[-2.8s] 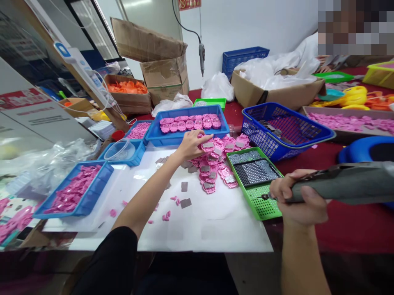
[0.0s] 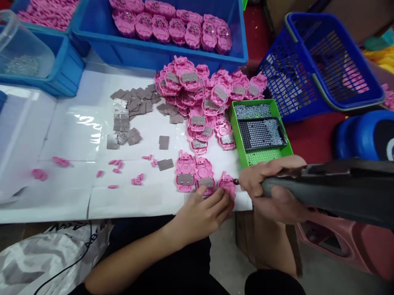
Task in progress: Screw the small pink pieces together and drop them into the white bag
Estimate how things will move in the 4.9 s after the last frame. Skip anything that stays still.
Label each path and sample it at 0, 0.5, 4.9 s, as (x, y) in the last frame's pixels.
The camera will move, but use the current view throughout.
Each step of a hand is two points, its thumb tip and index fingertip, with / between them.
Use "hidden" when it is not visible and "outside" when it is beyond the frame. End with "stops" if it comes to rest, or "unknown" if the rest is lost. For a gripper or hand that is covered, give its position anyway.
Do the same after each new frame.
grey electric screwdriver: (332, 190) (376, 155) (348, 175)
left hand: (228, 210)/(232, 202) (235, 215)/(237, 202) (193, 182)/(197, 170)
right hand: (277, 186)/(268, 179) (360, 153)/(355, 144) outside/(368, 146)

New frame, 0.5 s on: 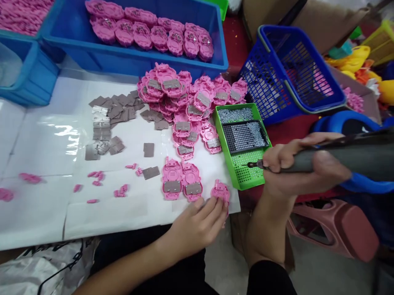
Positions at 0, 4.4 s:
grey electric screwdriver: (336, 156) (318, 174)
left hand: (223, 218)/(225, 205) (180, 188)/(184, 176)
right hand: (323, 154)/(319, 146) (354, 154)/(332, 147)

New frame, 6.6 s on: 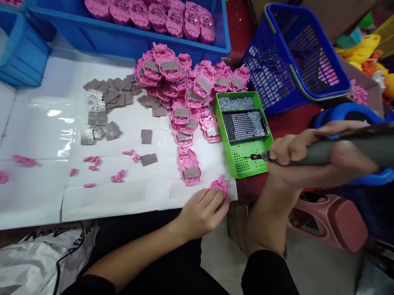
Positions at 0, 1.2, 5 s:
grey electric screwdriver: hidden (309, 184) (343, 131)
left hand: (225, 202)/(228, 197) (228, 206)/(231, 199) (70, 267)/(75, 266)

